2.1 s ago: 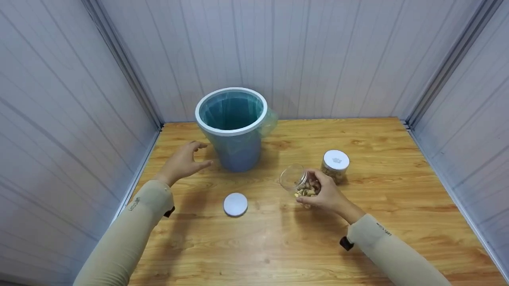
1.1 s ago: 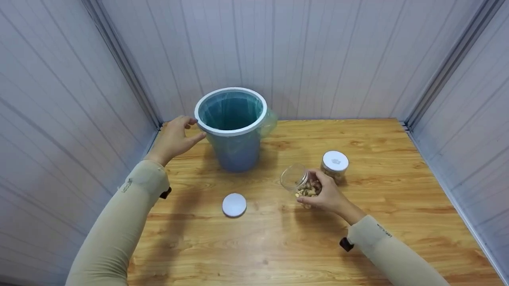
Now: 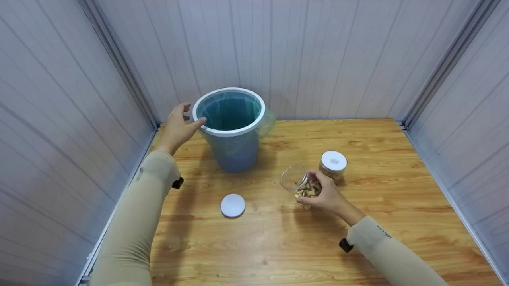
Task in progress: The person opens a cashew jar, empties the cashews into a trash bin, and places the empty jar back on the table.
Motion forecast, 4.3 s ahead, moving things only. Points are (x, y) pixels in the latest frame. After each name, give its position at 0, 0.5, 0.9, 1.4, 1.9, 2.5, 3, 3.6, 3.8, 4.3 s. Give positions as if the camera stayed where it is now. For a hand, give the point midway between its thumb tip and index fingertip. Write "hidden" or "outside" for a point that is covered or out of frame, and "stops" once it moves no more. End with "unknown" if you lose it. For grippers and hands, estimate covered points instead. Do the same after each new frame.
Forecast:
clear open plastic jar: (301, 184) (301, 183) (302, 184) (303, 183) (301, 181) (298, 175) (298, 170) (300, 165) (299, 162) (293, 156)
right hand: (297, 185) (298, 185) (298, 185) (300, 183) (298, 181) (295, 175) (294, 171) (296, 166) (294, 164) (289, 158)

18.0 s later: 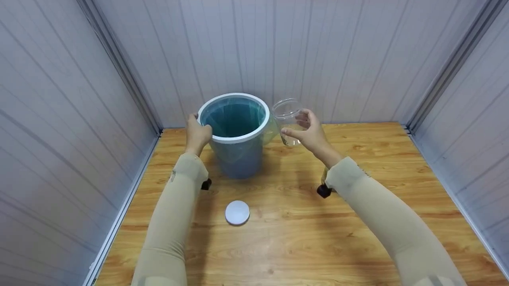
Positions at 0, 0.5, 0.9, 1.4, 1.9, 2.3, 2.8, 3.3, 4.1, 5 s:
clear open plastic jar: (289, 122) (290, 132) (291, 141) (290, 150) (290, 162) (288, 171) (286, 181) (285, 189) (289, 194) (291, 195)
right hand: (288, 118) (289, 129) (288, 137) (287, 148) (287, 159) (285, 168) (283, 181) (282, 186) (285, 190) (288, 193)

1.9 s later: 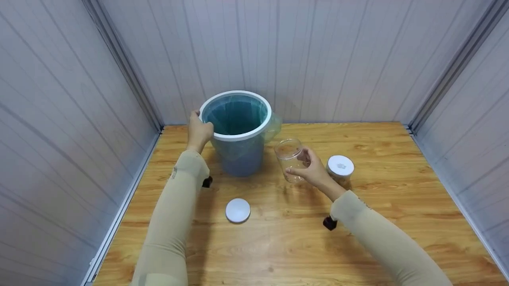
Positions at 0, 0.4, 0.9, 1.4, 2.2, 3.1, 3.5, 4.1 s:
clear open plastic jar: (293, 160) (291, 169) (288, 179) (288, 188) (292, 192) stops
right hand: (290, 158) (288, 166) (286, 180) (285, 185) (288, 189) (290, 191) stops

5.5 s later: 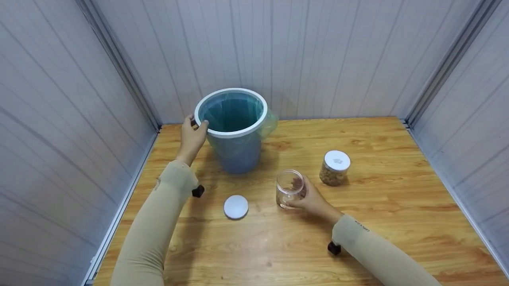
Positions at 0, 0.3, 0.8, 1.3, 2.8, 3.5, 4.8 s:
left hand: (198, 115) (198, 117) (198, 123) (203, 131) (211, 154) (218, 160) (231, 165)
right hand: (287, 188) (288, 187) (289, 188) (289, 188) (297, 185) (308, 174) (329, 160)

